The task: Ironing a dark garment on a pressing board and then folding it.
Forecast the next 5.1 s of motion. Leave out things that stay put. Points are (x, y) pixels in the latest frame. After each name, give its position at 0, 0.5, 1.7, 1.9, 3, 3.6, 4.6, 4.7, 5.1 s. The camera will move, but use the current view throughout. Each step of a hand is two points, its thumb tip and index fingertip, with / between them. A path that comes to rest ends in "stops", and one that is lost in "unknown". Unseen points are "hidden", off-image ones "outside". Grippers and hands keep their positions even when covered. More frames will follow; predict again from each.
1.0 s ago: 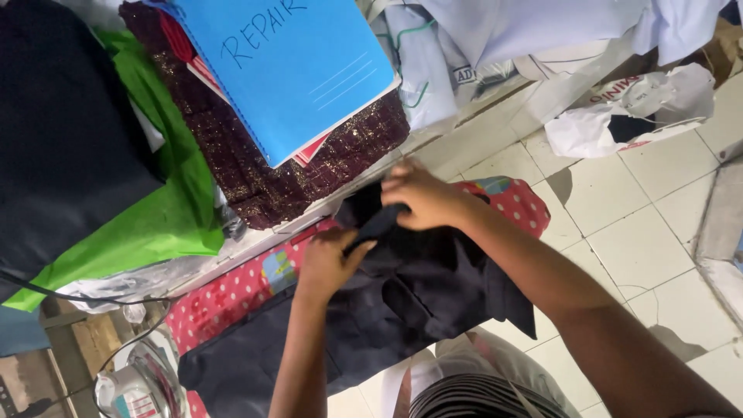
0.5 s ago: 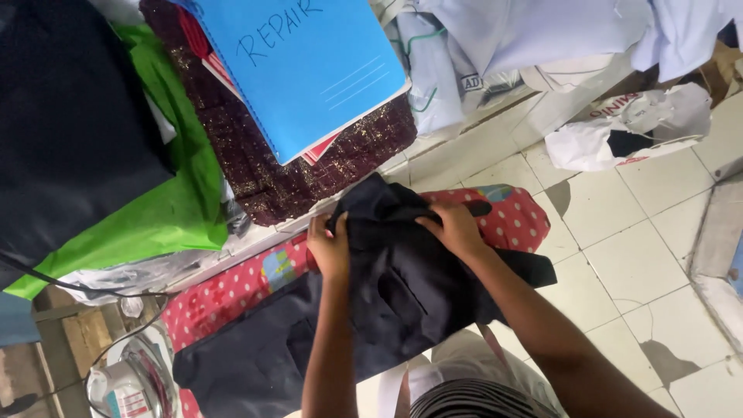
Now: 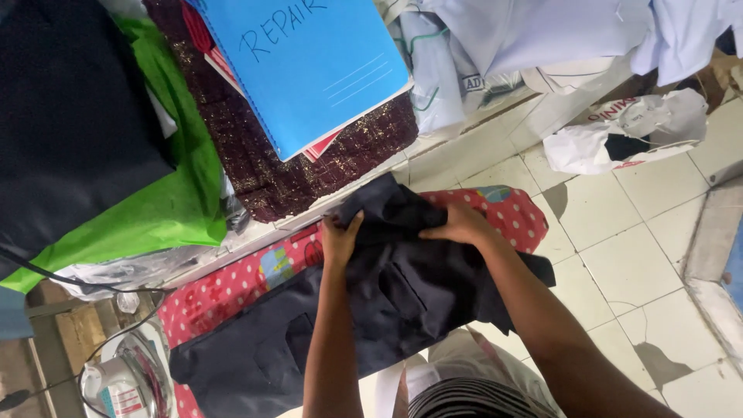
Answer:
dark navy garment: (374, 290) (374, 295) (374, 294) (371, 295) (367, 352) (330, 392) (313, 21) (304, 62) (282, 51)
left hand: (363, 214)/(352, 214) (363, 225)/(347, 236) (331, 278)/(322, 266) (329, 269)/(320, 263) outside/(196, 388) (134, 385)/(134, 331) outside outside (201, 21)/outside
right hand: (413, 237)/(434, 219) (436, 239)/(445, 220) (388, 348)/(394, 343) (377, 354)/(382, 347) outside/(470, 390) outside outside (308, 52)/outside (278, 127)/(276, 66)

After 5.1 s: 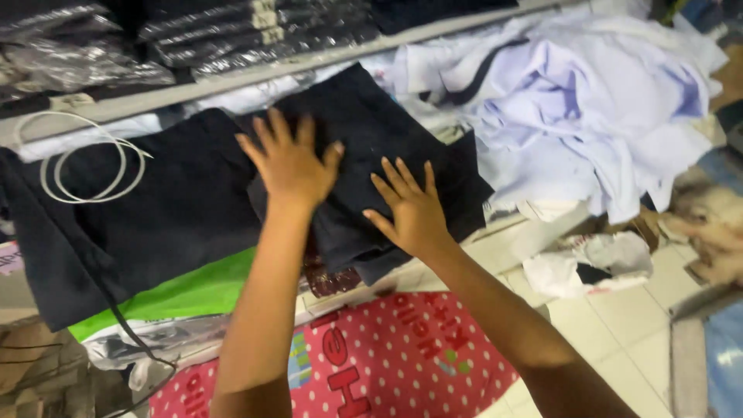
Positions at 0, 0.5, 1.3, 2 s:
dark navy garment: (366, 168) (381, 166) hidden hidden
left hand: (333, 146)/(302, 120) (324, 381)/(308, 362) outside outside
right hand: (367, 213)/(373, 176) (436, 342)/(444, 313) outside outside

